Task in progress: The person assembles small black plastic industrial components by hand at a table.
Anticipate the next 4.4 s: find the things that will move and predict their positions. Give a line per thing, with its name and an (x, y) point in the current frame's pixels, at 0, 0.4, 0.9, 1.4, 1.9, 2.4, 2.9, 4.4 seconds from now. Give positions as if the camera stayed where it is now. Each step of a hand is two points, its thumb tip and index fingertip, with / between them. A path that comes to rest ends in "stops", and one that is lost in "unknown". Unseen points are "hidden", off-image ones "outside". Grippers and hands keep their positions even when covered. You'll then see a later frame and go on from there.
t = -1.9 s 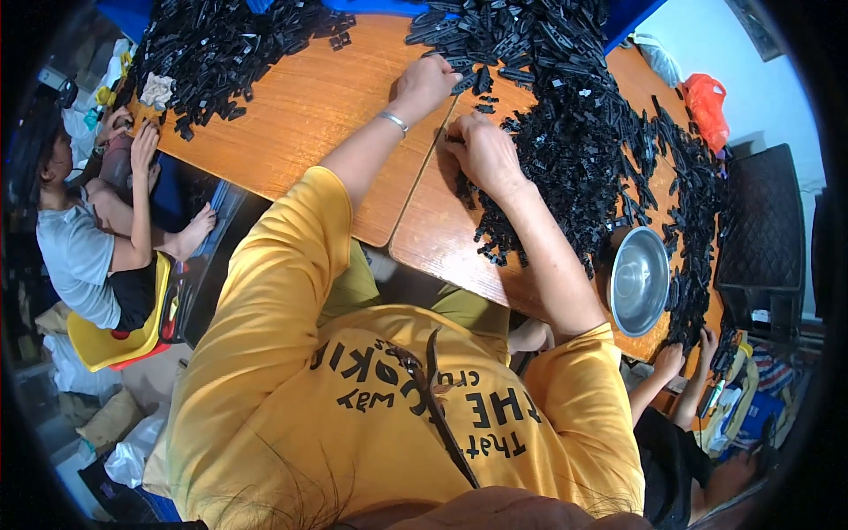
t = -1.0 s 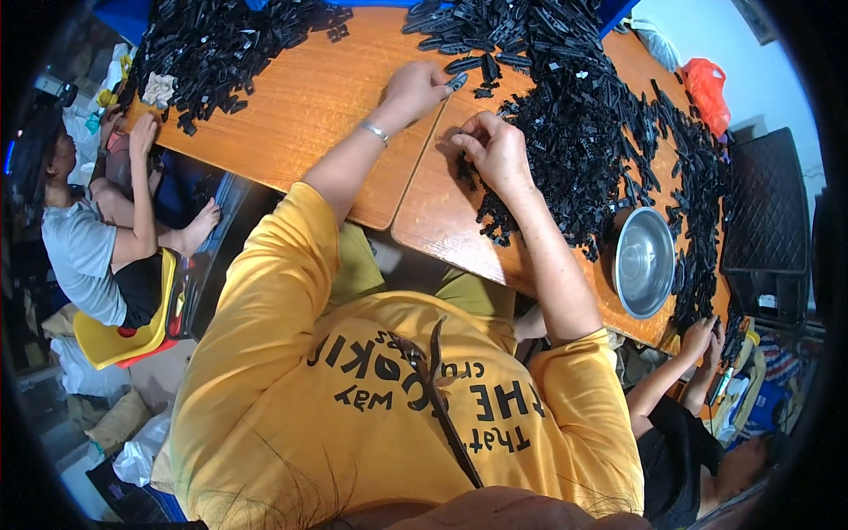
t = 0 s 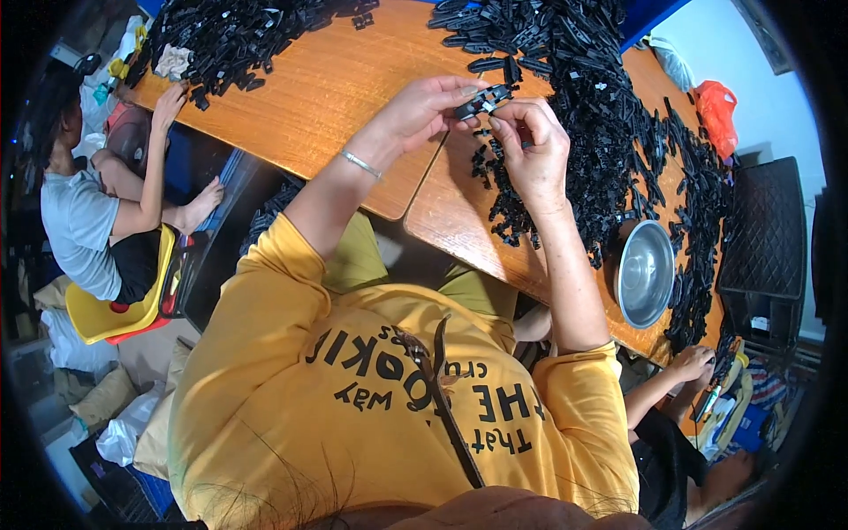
long black plastic part: (481, 102) (469, 119) (426, 146) hidden hidden hidden hidden hidden
long black plastic part: (486, 64) (486, 64) (486, 64) (486, 64) (494, 68) (473, 97) (481, 92) (454, 109)
left hand: (469, 88)/(488, 91) (474, 101)/(483, 107) (429, 158)/(441, 139) (364, 133)/(364, 123) (485, 70)/(480, 64) (463, 105)/(458, 93) (471, 96)/(475, 92) (460, 127)/(467, 98)
right hand: (497, 121)/(503, 116) (496, 126)/(496, 120) (427, 164)/(439, 154) (516, 102)/(513, 94) (509, 106)/(506, 98) (502, 113)/(506, 104) (490, 107)/(497, 99) (456, 132)/(472, 126)

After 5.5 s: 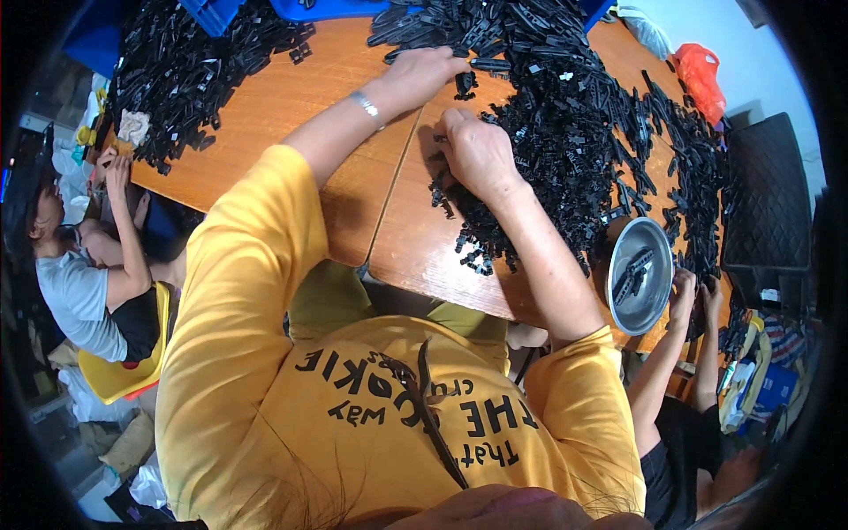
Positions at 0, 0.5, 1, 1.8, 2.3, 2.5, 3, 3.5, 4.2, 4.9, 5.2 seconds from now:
long black plastic part: (465, 81) (449, 89) (418, 111) (410, 135) (411, 139) (403, 136) (250, 220) hidden hidden hidden hidden
long black plastic part: hidden hidden hidden (402, 93) (402, 93) (402, 93) (402, 93) (405, 91) (412, 108) (407, 120) (403, 123)
small black plastic clip: hidden (436, 156) (444, 132) (434, 126) (422, 143) hidden hidden hidden hidden hidden hidden
small black plastic clip: hidden hidden (457, 110) (457, 110) (457, 110) (457, 110) (457, 102) (458, 97) (444, 116) (433, 127) (432, 122)
left hand: (450, 74)/(461, 67) (438, 90)/(439, 72) (427, 122)/(424, 106) (408, 139)/(414, 116) (411, 147)/(413, 116) (415, 156)/(412, 122) (255, 233)/(263, 215) (395, 77)/(388, 73) (410, 112)/(410, 100) (421, 125)/(425, 107) (419, 132)/(428, 108)
right hand: (453, 142)/(452, 131) (444, 166)/(455, 155) (446, 136)/(454, 132) (443, 140)/(448, 137) (424, 150)/(433, 145) (409, 163)/(423, 153) (429, 125)/(437, 119) (465, 105)/(467, 99) (444, 126)/(454, 120) (439, 131)/(446, 128) (431, 131)/(432, 125)

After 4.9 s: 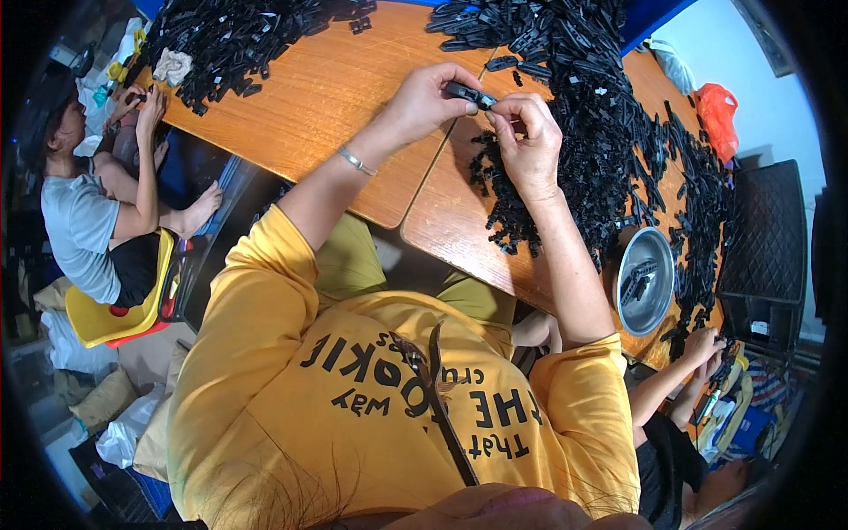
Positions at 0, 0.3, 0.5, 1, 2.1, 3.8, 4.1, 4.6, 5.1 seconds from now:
long black plastic part: (470, 95) (467, 96) (467, 99) (465, 108) (390, 113) hidden hidden hidden hidden
long black plastic part: (501, 62) (501, 62) (501, 62) (501, 62) (501, 62) (469, 86) (465, 100) (443, 115) hidden
left hand: (473, 106)/(479, 91) (471, 111)/(482, 92) (471, 113)/(480, 96) (465, 108)/(480, 93) (394, 124)/(399, 107) (472, 96)/(478, 81) (467, 106)/(473, 92) (445, 126)/(450, 112) (261, 212)/(267, 198)
right hand: (491, 113)/(500, 110) (485, 111)/(489, 105) (486, 113)/(492, 108) (491, 103)/(497, 101) (389, 149)/(417, 145) (488, 94)/(490, 90) (486, 107)/(487, 106) (444, 135)/(460, 123) (457, 138)/(461, 130)

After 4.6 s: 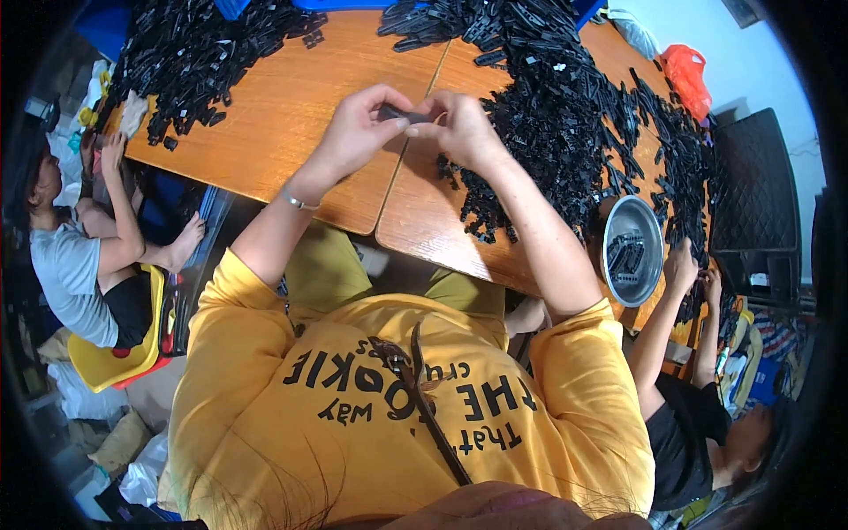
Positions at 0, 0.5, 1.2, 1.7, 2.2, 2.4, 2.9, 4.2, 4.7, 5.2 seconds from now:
long black plastic part: hidden hidden hidden hidden hidden hidden (393, 107) (403, 107) (395, 138) (359, 161)
bunch of black plastic parts: hidden (526, 26) (541, 30) (488, 46) (468, 61) (452, 69) (394, 73) stops
left hand: (407, 126)/(410, 111) (241, 234)/(245, 220) (372, 129)/(372, 127) (381, 107)/(378, 85) (433, 87)/(428, 65) (417, 96)/(410, 78) (382, 110)/(378, 102) (391, 105)/(407, 95) (391, 116)/(409, 124) (355, 170)/(359, 147)
right hand: (407, 135)/(422, 121) (421, 135)/(425, 127) (528, 36)/(562, 43) (463, 43)/(487, 35) (483, 88)/(485, 66) (471, 94)/(466, 73) (443, 118)/(437, 112) (423, 123)/(426, 119) (427, 141)/(421, 137) (365, 178)/(377, 166)

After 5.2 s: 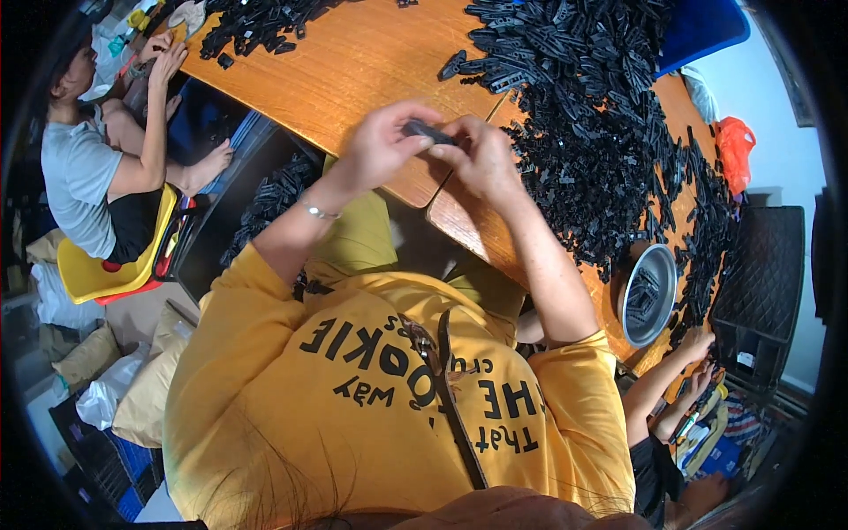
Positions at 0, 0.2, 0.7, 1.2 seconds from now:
long black plastic part: (432, 134) (319, 157) hidden hidden
left hand: (429, 141)/(438, 120) (322, 156)/(326, 143) (462, 65)/(449, 59) (449, 74)/(453, 75)
right hand: (432, 152)/(446, 144) (413, 138)/(423, 128) (478, 95)/(472, 89) (479, 102)/(491, 104)

